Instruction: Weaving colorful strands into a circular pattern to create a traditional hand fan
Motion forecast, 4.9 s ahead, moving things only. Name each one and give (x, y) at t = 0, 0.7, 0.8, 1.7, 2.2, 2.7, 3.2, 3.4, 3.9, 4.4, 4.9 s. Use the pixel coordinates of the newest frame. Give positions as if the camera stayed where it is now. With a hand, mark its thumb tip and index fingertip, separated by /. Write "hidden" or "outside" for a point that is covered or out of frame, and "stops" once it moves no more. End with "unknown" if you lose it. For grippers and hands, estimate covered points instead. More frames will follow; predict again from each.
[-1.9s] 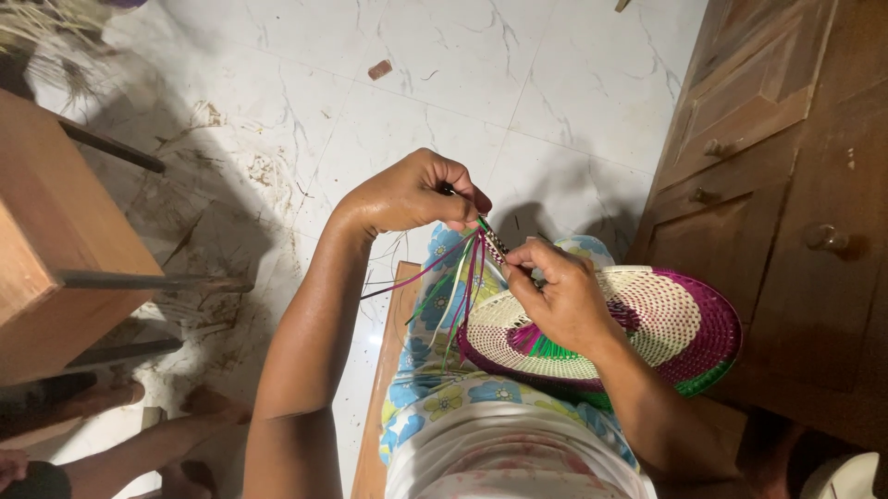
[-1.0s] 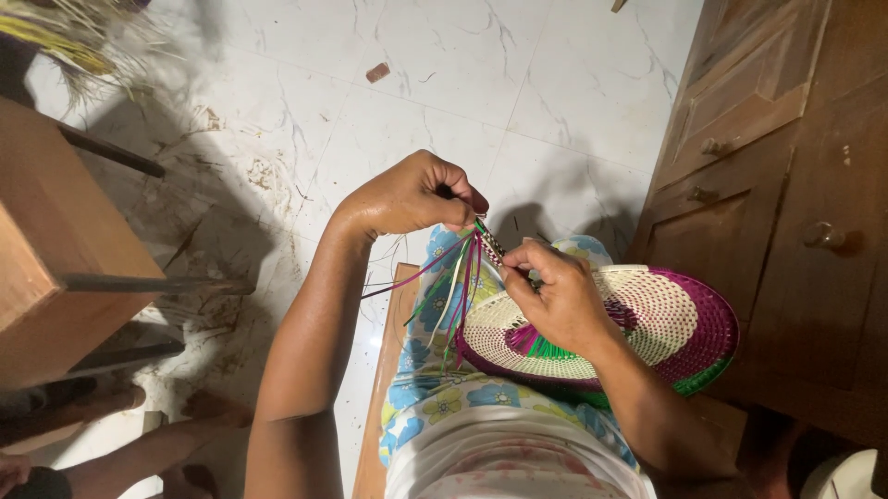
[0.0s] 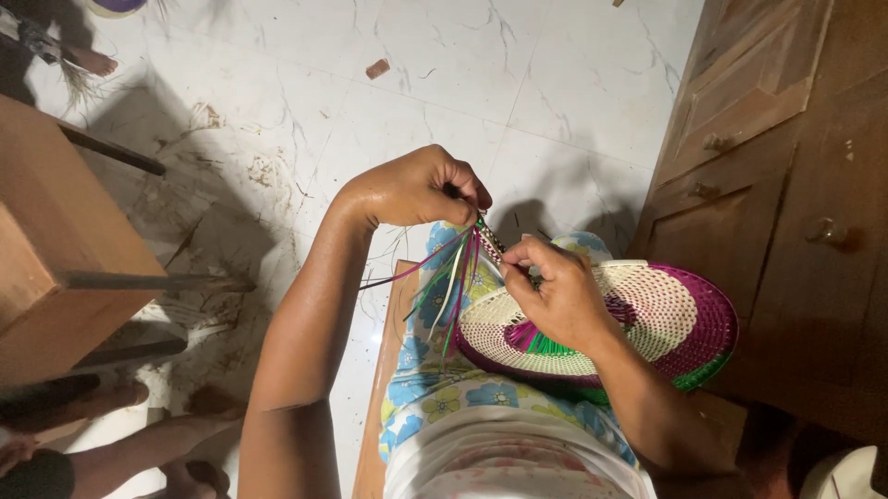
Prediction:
purple, cream and green woven hand fan: (592, 323) (592, 323) (592, 323) (591, 323) (585, 313) (545, 288) (554, 291) (555, 294) stops
thin weaving needle: hidden hidden hidden (528, 235) (520, 207) (506, 149) (507, 173) (512, 171) hidden hidden hidden
left hand: (471, 222)/(478, 217) (476, 226)/(482, 220) (478, 227)/(484, 220) (485, 225)/(485, 211) (489, 215)/(492, 199) (479, 170)/(450, 111) (483, 178)/(455, 129) (486, 183)/(458, 135) (490, 193)/(474, 146) (483, 195)/(478, 173) (482, 203)/(482, 184)
right hand: (499, 268)/(501, 264) (502, 268)/(504, 266) (503, 269)/(505, 267) (522, 258)/(529, 256) (534, 227)/(522, 202) (515, 172)/(495, 173) (491, 201)/(500, 187) (493, 199)/(499, 195) (496, 211)/(503, 211) (519, 279)/(523, 280) (519, 288)/(520, 291)

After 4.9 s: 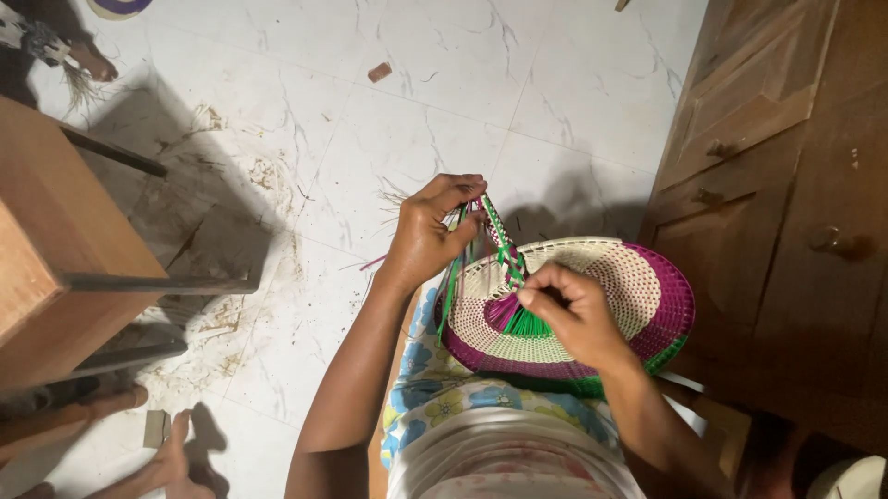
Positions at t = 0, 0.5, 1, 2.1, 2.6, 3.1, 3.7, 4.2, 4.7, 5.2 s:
left hand: (486, 212)/(486, 193) (477, 199)/(474, 191) (482, 203)/(478, 195) (478, 205)/(477, 195) (480, 205)/(479, 196) (476, 215)/(480, 198) (480, 233)/(470, 250) (474, 248)/(473, 243) (463, 248)/(462, 249) (396, 171)/(425, 227)
right hand: (523, 297)/(524, 300) (533, 249)/(524, 223) (504, 245)/(505, 237) (509, 246)/(494, 242) (507, 244)/(495, 237) (500, 238)/(501, 231) (500, 241)/(501, 242) (503, 240)/(509, 247) (500, 239)/(501, 242) (498, 241)/(499, 243)

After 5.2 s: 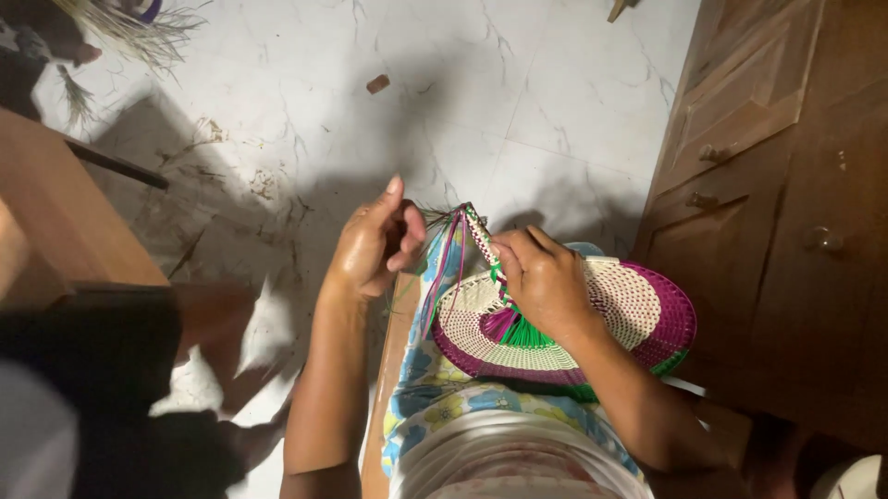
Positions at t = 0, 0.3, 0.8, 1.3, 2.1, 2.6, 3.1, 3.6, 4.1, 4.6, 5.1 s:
left hand: (395, 176)/(423, 231) (447, 221)/(451, 241) (460, 220)/(457, 212) (464, 211)/(453, 207) (471, 214)/(459, 218) (456, 209)/(445, 212) (464, 209)/(451, 215) stops

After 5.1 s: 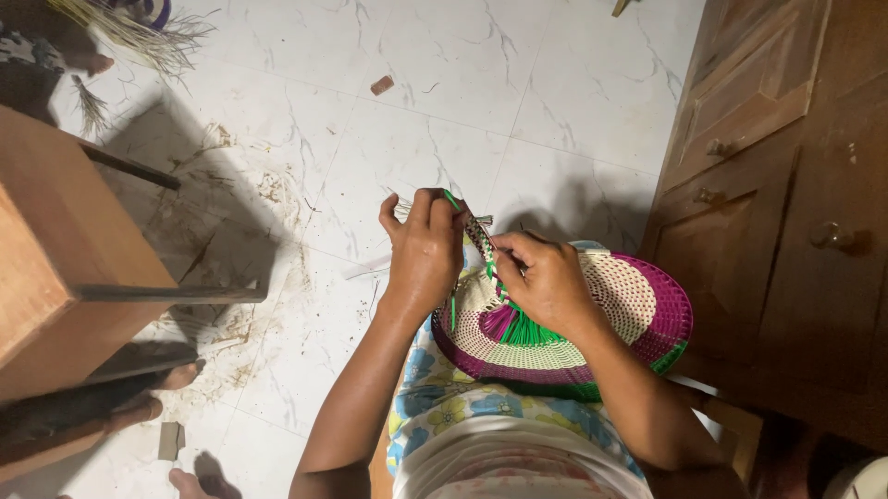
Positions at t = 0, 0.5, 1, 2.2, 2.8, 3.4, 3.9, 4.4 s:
left hand: (466, 216)/(458, 221) (466, 216)/(458, 217) (469, 218)/(462, 219) (491, 220)/(475, 219) (481, 215)/(473, 213) (470, 226)/(464, 228) (466, 214)/(470, 221) (474, 234)/(475, 219)
right hand: (498, 257)/(490, 247) (499, 258)/(490, 249) (499, 255)/(492, 244) (506, 245)/(498, 236) (506, 245)/(497, 235) (507, 244)/(500, 233) stops

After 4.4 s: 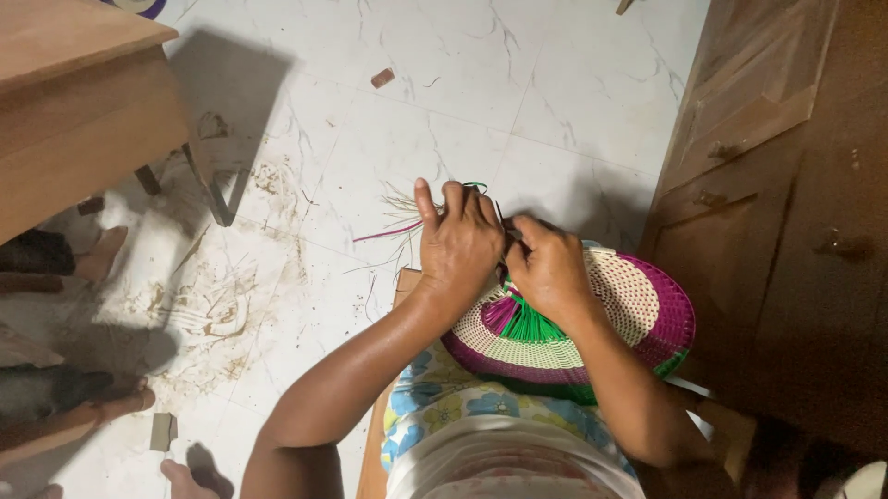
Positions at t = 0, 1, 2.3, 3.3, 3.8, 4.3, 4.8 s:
left hand: (475, 229)/(476, 215) (396, 163)/(433, 185) (484, 189)/(480, 191) (422, 123)/(433, 116) (489, 198)/(491, 221) (477, 182)/(477, 224) (501, 240)/(500, 245)
right hand: (512, 243)/(507, 226) (510, 237)/(500, 228) (515, 238)/(500, 232) (507, 220)/(505, 219) (510, 223)/(508, 222) (508, 221)/(504, 222) (516, 224)/(505, 221)

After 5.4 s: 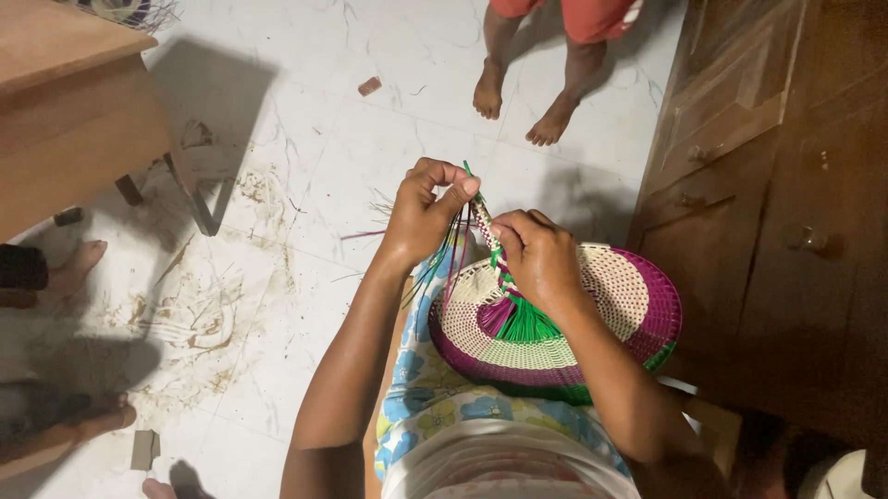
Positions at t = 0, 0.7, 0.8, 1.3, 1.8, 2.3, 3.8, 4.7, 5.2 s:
left hand: (477, 183)/(470, 184) (468, 182)/(460, 188) (467, 182)/(459, 187) (473, 184)/(461, 191) (471, 193)/(461, 194) (472, 197)/(462, 199) (466, 192)/(455, 200) (477, 200)/(464, 203) (476, 199)/(465, 205)

